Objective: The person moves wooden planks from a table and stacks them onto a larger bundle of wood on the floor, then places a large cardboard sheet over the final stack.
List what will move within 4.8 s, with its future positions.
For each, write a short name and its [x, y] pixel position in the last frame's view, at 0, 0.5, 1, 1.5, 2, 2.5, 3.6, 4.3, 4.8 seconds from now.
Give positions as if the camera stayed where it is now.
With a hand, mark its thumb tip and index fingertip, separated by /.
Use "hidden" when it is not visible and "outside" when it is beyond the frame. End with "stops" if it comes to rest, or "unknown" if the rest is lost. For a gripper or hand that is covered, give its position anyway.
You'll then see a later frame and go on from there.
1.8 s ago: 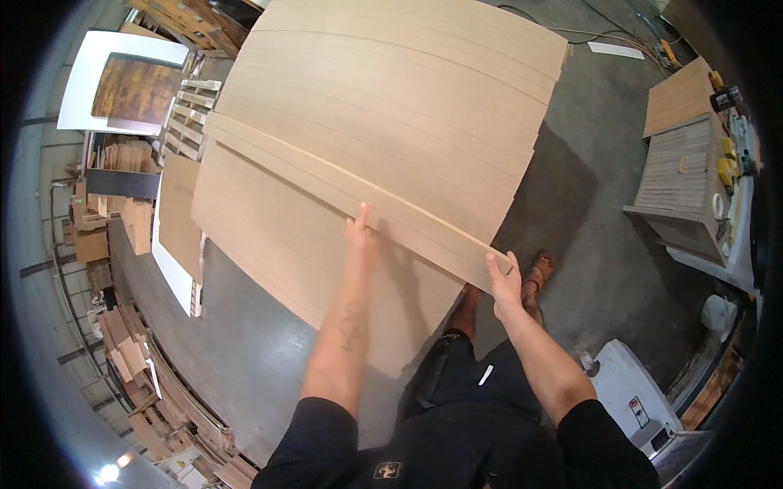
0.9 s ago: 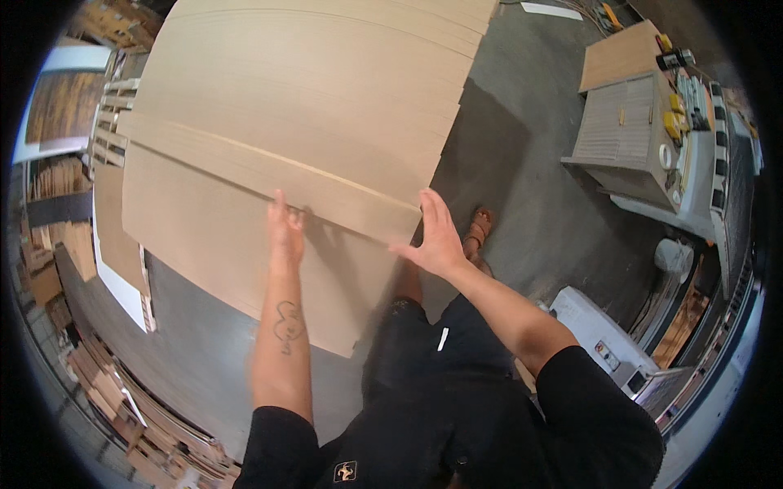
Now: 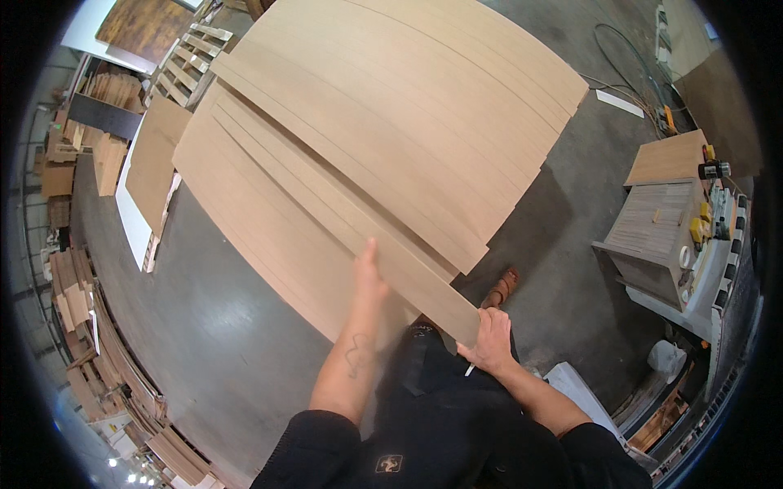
long light-brown MDF plank: [349, 227] [347, 210] [339, 202] [336, 189] [326, 186] stops
long light-brown MDF plank: [339, 167] [339, 167] [339, 167] [339, 167] [336, 160] [359, 239] [332, 219] [308, 217] [296, 214]
left hand: [371, 237]/[377, 237] [363, 226]/[343, 229] [345, 215]/[334, 214] [334, 203]/[326, 203] [362, 234]/[351, 230] [376, 257]/[377, 258] [366, 248]/[351, 243] [356, 238]/[346, 232] [371, 301]/[376, 294]
right hand: [463, 339]/[478, 313] [461, 314]/[486, 296] [443, 297]/[452, 282] [439, 293]/[453, 276] [458, 268]/[474, 235] [476, 359]/[489, 337] [444, 302]/[460, 293] [435, 299]/[440, 291] [464, 250]/[483, 216]

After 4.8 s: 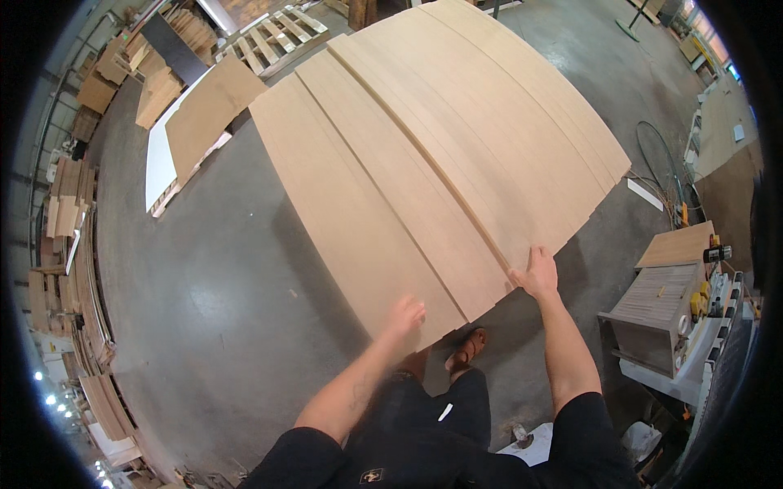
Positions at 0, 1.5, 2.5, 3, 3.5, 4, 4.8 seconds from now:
long light-brown MDF plank: [429, 159] [362, 221] [370, 219] [361, 208] [362, 204] [356, 199] hidden
long light-brown MDF plank: hidden [429, 157] [429, 157] [429, 157] [429, 157] [427, 154] [432, 258]
left hand: [416, 303]/[420, 299] [392, 257]/[363, 251] [401, 258]/[377, 252] [391, 236]/[368, 235] [391, 247]/[366, 240] [444, 323]/[422, 304] [468, 291]/[466, 288]
right hand: [516, 272]/[538, 246] [436, 347]/[458, 322] [458, 335]/[460, 331] [451, 321]/[456, 317] [464, 327]/[473, 322] [507, 278]/[529, 250] [512, 407]/[533, 382]

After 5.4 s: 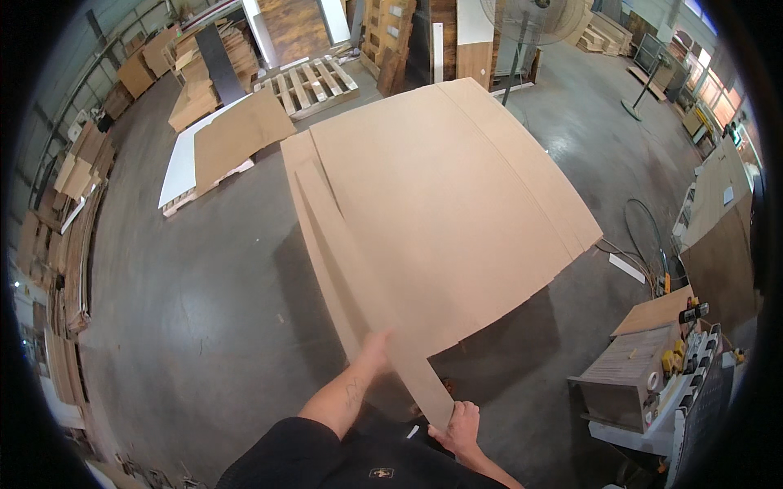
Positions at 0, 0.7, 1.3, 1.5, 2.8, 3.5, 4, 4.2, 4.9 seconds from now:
long light-brown MDF plank: [365, 300] [319, 253] [320, 253] [319, 255] [325, 271] stops
left hand: [393, 328]/[394, 328] [339, 286]/[315, 277] [335, 284]/[313, 275] [333, 284]/[311, 275] [327, 340]/[309, 320] [407, 370]/[385, 354] [384, 408]/[363, 397] [388, 407]/[368, 397] [368, 410]/[356, 401]
right hand: [434, 428]/[454, 408] [361, 385]/[384, 368] [376, 379]/[378, 379] [375, 378]/[377, 378] [414, 369]/[447, 349] [406, 363]/[410, 335] [405, 372]/[406, 348] [407, 387]/[409, 361] [396, 368]/[401, 345]

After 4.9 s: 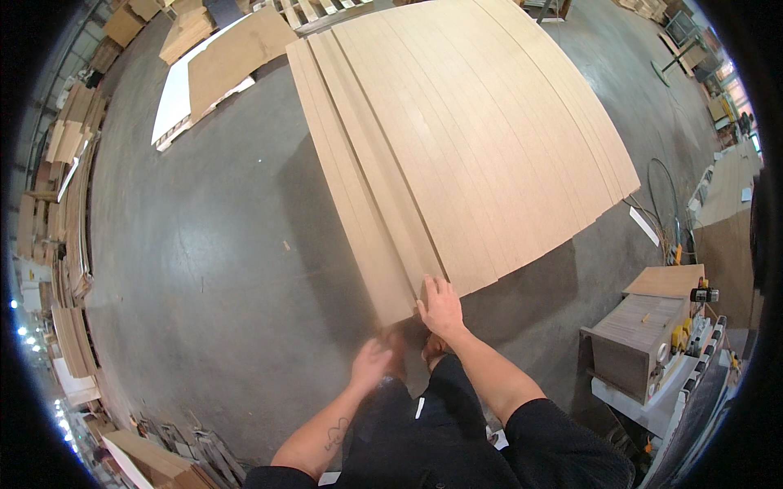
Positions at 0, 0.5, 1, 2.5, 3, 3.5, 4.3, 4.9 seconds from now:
left hand: [389, 353]/[375, 341] [387, 358]/[377, 346] [386, 353]/[379, 342] [448, 343]/[432, 328] [426, 345]/[416, 345] [517, 332]/[497, 317] [583, 291]/[563, 282] [623, 216]/[606, 214]
right hand: [423, 305]/[431, 277] [455, 297]/[459, 274] [457, 302]/[466, 284] [518, 307]/[516, 300] [568, 358]/[574, 352] [604, 333]/[605, 325] [646, 298]/[641, 295] [663, 266]/[660, 267]

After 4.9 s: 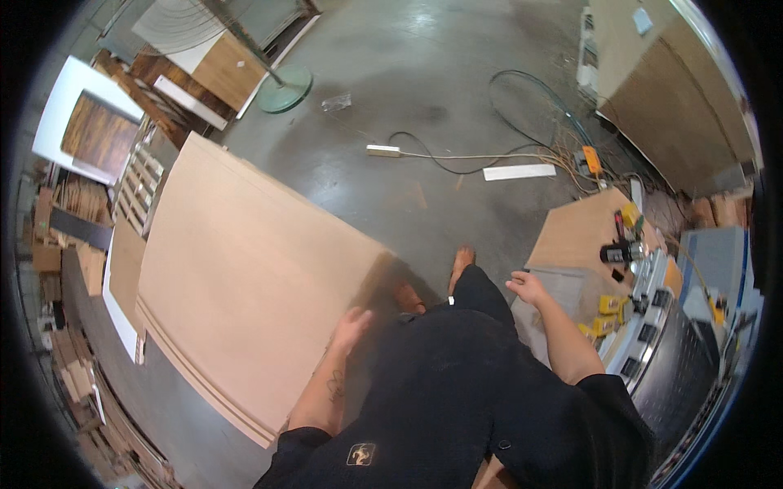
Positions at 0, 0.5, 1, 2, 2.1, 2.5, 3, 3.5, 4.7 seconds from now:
left hand: [369, 312]/[361, 308] [393, 277]/[382, 280] [395, 259]/[392, 270] [390, 131]/[382, 149] [393, 111]/[382, 131] [412, 134]/[401, 154] [463, 164]/[456, 182] [515, 198]/[512, 214] [399, 230]/[398, 247]
right hand: [508, 284]/[514, 275] [491, 169]/[495, 165] [417, 155]/[418, 150] [413, 95]/[414, 96] [420, 86]/[421, 88] [424, 85]/[424, 87] [421, 81]/[417, 82] [408, 90]/[399, 86] [249, 187]/[256, 177]

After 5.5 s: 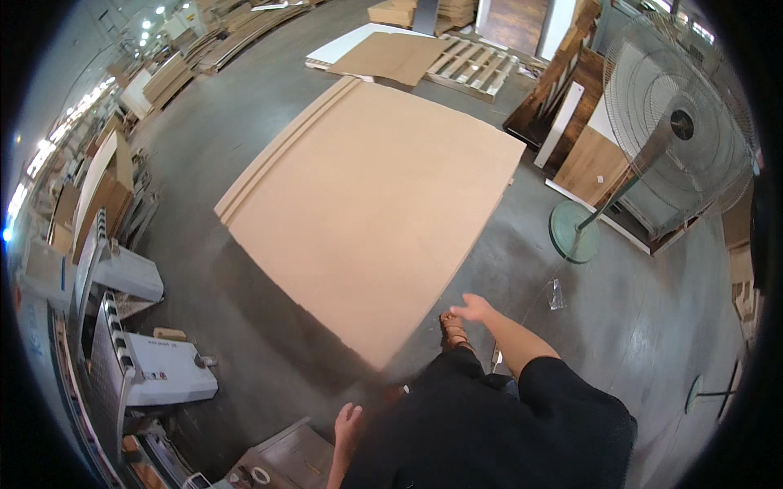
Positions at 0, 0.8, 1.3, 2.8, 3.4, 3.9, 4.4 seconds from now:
left hand: [358, 413]/[352, 408] [348, 427]/[342, 426] [316, 447]/[320, 451] [189, 331]/[191, 331] [172, 253]/[173, 253] [179, 220]/[183, 218] [198, 151]/[200, 154]
right hand: [450, 309]/[463, 300] [383, 320]/[389, 299] [315, 357]/[324, 345] [197, 246]/[207, 243] [226, 186]/[237, 191] [233, 163]/[244, 170] [264, 166]/[273, 174]

